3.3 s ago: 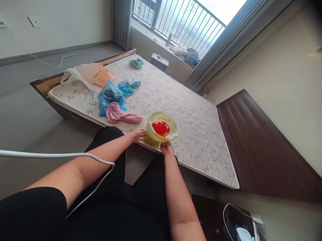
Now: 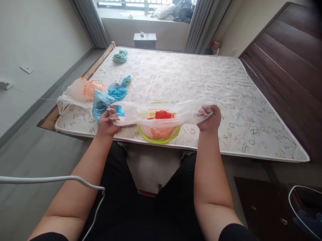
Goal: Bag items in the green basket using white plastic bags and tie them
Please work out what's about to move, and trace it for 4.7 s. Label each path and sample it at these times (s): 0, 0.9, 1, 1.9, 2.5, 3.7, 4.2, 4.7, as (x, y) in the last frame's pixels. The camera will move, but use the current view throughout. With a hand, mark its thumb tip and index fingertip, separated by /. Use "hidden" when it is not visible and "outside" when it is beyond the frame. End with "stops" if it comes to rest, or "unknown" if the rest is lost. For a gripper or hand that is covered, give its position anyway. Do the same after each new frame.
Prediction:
white plastic bag with red contents: (161, 119) (166, 123) (167, 125) (164, 120) (164, 120) (163, 124) (163, 126) (160, 119)
right hand: (211, 103)/(212, 113) (187, 100)/(185, 94) (178, 103)/(176, 95) unknown

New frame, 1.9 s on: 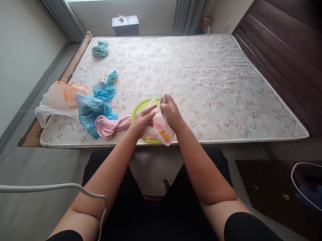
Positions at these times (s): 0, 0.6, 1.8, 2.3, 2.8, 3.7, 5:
white plastic bag with red contents: (160, 128) (161, 130) (159, 133) (162, 134) (158, 126) (155, 121) (96, 100)
left hand: (157, 112)/(159, 107) (158, 116)/(155, 124) (159, 120)/(159, 121) (161, 123)/(165, 118) (150, 111)/(154, 110) (124, 105)/(126, 108) (92, 108)/(90, 109)

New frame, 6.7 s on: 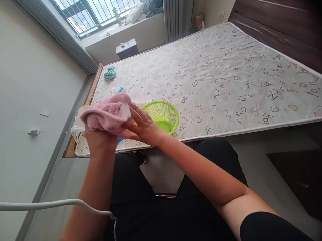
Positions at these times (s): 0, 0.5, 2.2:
green plastic basket: (161, 118) (161, 118) (160, 138)
pink cloth: (107, 114) (149, 110) (147, 155)
right hand: (130, 135)/(118, 116) (160, 110)/(160, 99) (157, 145)/(158, 141)

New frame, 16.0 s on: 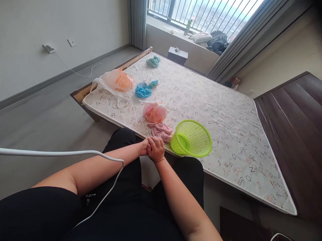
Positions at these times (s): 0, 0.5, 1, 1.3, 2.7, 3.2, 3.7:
large blue plastic bag: hidden (160, 141) (155, 141) (151, 140) (139, 109) stops
left hand: (158, 138)/(160, 137) (161, 138)/(163, 142) (156, 134)/(161, 140) (157, 129)/(161, 136) (134, 107)/(130, 106) unknown
right hand: (149, 145)/(147, 138) (166, 133)/(163, 138) (161, 131)/(157, 138) (155, 132)/(154, 133) (149, 147)/(150, 146) stops

